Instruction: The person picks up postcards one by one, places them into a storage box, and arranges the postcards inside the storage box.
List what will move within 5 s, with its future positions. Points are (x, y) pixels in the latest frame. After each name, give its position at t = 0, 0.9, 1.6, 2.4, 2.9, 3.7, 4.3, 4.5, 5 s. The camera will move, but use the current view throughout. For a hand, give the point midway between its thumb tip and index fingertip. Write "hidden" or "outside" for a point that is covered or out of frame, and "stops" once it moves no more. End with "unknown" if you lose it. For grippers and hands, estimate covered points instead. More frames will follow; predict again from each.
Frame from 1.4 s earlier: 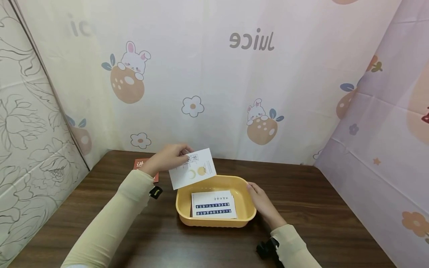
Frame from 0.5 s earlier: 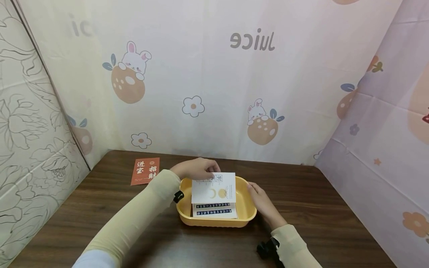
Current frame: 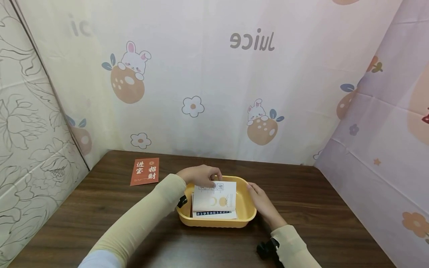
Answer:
white postcard with sun and moon: (214, 197) (214, 205) stops
left hand: (224, 186) (221, 199) (221, 199) (220, 176) (198, 163) (159, 161) (149, 169) stops

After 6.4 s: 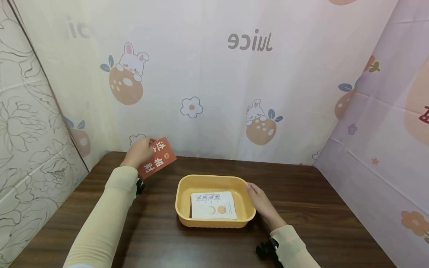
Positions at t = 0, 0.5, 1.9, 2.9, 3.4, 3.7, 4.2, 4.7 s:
red postcard with white Chinese characters: (156, 158) (171, 157) (211, 192) (213, 203) stops
left hand: (159, 144) (178, 142) (222, 179) (223, 195) (222, 200) (222, 200) (223, 193) (221, 180)

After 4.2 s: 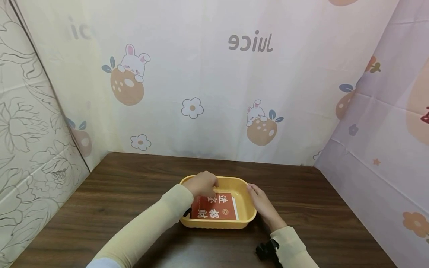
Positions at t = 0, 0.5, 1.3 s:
left hand: (223, 193) (221, 181) (196, 172)

